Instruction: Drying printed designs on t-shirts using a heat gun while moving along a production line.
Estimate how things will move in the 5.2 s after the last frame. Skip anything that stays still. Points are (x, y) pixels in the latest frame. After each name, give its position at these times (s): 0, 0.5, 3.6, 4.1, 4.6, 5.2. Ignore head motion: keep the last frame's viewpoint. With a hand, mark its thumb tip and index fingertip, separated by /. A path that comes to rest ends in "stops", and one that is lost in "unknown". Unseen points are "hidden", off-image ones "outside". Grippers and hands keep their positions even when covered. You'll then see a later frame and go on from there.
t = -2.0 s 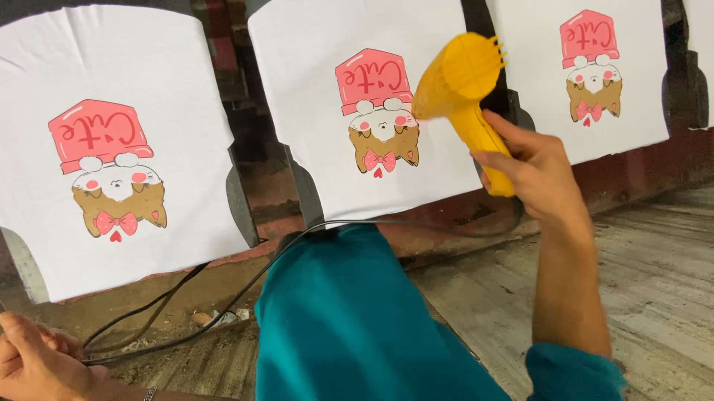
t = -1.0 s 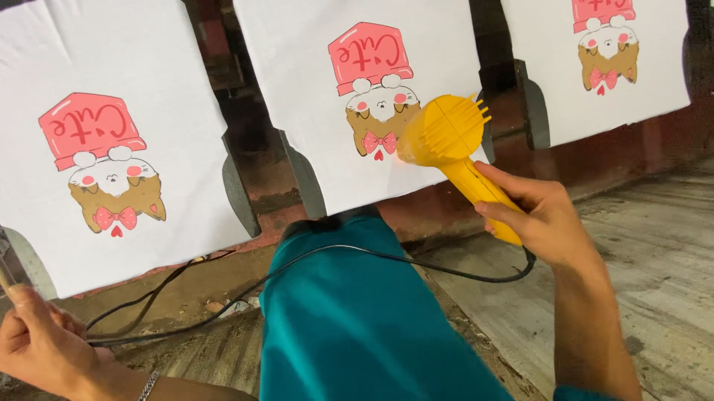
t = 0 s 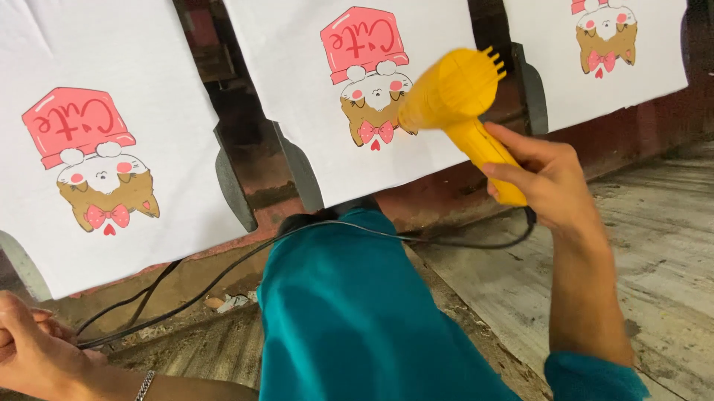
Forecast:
yellow heat gun: (461, 108) (448, 61) outside outside outside (445, 5)
left hand: (10, 299)/(43, 329) (23, 324)/(52, 343) (16, 332)/(35, 321) (13, 286)/(63, 298) (93, 343)/(42, 291) (29, 333)/(47, 328)
right hand: (485, 164)/(487, 119) (473, 128)/(470, 80) outside (456, 5)/outside (471, 41)/outside (476, 81)/(483, 32)

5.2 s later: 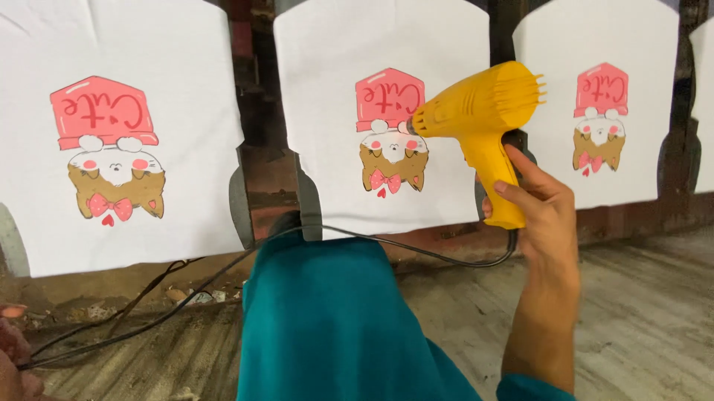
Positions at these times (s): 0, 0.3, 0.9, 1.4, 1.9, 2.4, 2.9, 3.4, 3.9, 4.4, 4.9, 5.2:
yellow heat gun: (480, 117) (421, 109) (45, 194) outside outside outside outside outside (35, 232) (6, 256) (51, 263) (64, 264)
left hand: outside/(16, 311) outside outside outside outside outside outside outside outside stops
right hand: (494, 188)/(506, 144) (441, 211)/(424, 168) (55, 267)/(72, 209) outside/(36, 195) outside/(21, 208) outside/(13, 170) outside/(19, 172) outside/(7, 241) (32, 324)/(63, 251) (4, 335)/(29, 272) (37, 345)/(72, 274) (49, 347)/(83, 278)

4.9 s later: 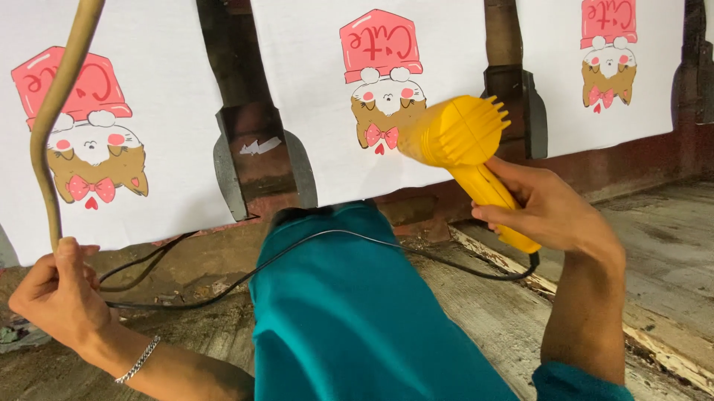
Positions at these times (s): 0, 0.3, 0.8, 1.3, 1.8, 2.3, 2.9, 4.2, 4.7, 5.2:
yellow heat gun: (461, 147) (471, 147) (475, 122) (475, 128) (503, 99) (462, 81) (467, 58) (502, 2) (448, 7) (369, 7)
beige power cable with black tape: (60, 89) (38, 75) (95, 74) (80, 63) (75, 105) (265, 91) (580, 110) (351, 137) (171, 139) (12, 140)
left hand: (68, 233)/(99, 255) (66, 232)/(97, 253) (85, 216)/(110, 225) (95, 191)/(127, 229) (122, 234)/(149, 240) (227, 231)/(196, 234) (478, 256)/(475, 231) (304, 353)/(283, 327) unknown
right hand: (474, 214)/(461, 161) (482, 215)/(470, 164) (482, 194)/(489, 136) (485, 190)/(491, 133) (508, 167)/(512, 111) (500, 139)/(478, 85) (513, 107)/(472, 63) (545, 64)/(522, 3) (498, 70)/(470, 7) (419, 70)/(399, 3)

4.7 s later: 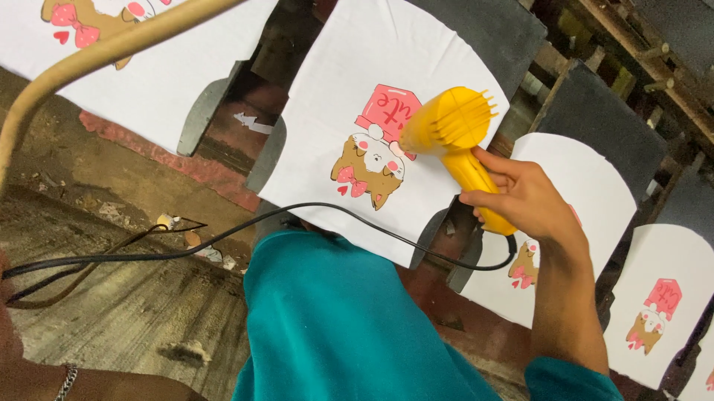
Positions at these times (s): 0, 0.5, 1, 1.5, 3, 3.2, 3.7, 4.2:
yellow heat gun: (455, 137) (405, 95) (434, 70) (465, 72) (395, 131) (287, 72) outside outside
beige power cable with black tape: (186, 59) outside outside outside outside outside outside outside
right hand: (460, 203)/(469, 149) (408, 160)/(427, 109) (418, 132)/(449, 98) (435, 129)/(468, 99) (393, 210)/(383, 181) (273, 157)/(279, 120) outside outside

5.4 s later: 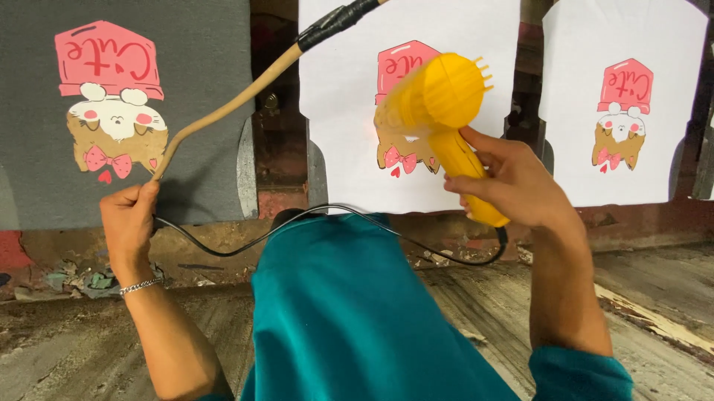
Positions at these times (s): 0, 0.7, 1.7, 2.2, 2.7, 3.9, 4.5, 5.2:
yellow heat gun: (438, 114) (441, 156) (488, 177) (497, 173) (513, 187) (503, 113) (519, 99) (483, 90)
beige power cable with black tape: (257, 87) (246, 102) (237, 99) (265, 106) (263, 99) (245, 86) (276, 78) (284, 75)
left hand: (156, 179)/(136, 218) (157, 187)/(145, 222) (156, 190)/(139, 224) (192, 190)/(178, 222) (192, 183)/(178, 219) (182, 181)/(179, 218) (186, 183)/(182, 217) (187, 177)/(183, 218)
right hand: (444, 185)/(438, 131) (450, 225)/(446, 165) (481, 240)/(488, 194) (490, 237)/(490, 192) (517, 252)/(507, 207) (502, 178)/(504, 127) (525, 170)/(521, 122) (496, 156)/(490, 106)

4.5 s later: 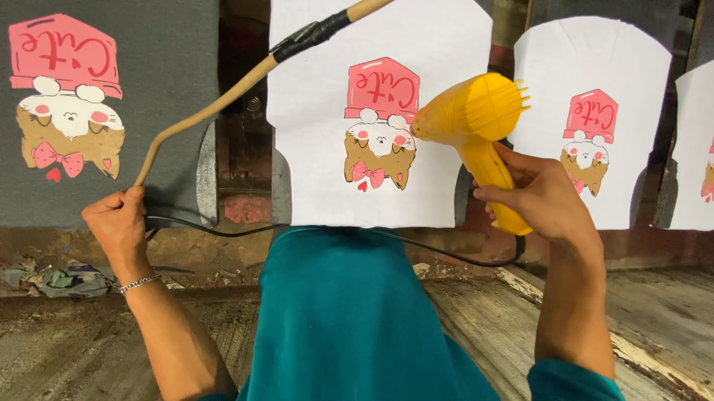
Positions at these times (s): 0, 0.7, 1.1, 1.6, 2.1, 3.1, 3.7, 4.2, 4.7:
yellow heat gun: (474, 125) (439, 113) (411, 107) (383, 54) (421, 33) (450, 39) (483, 103) (398, 111) (355, 118)
beige power cable with black tape: (245, 84) (253, 81) (272, 84) (310, 99) (316, 120) (310, 121) (306, 120) (329, 122) (256, 356)
left hand: (142, 184)/(134, 219) (142, 178)/(134, 220) (148, 183)/(132, 220) (161, 187)/(149, 223) (164, 195)/(149, 230) (163, 196)/(146, 230) (160, 194)/(137, 225) (172, 214)/(152, 243) outside
right hand: (476, 195)/(477, 147) (448, 179)/(447, 129) (428, 177)/(419, 125) (401, 132)/(404, 75) (417, 115)/(432, 64) (437, 116)/(462, 68) (468, 172)/(480, 129) (396, 182)/(414, 128) (367, 215)/(351, 160)

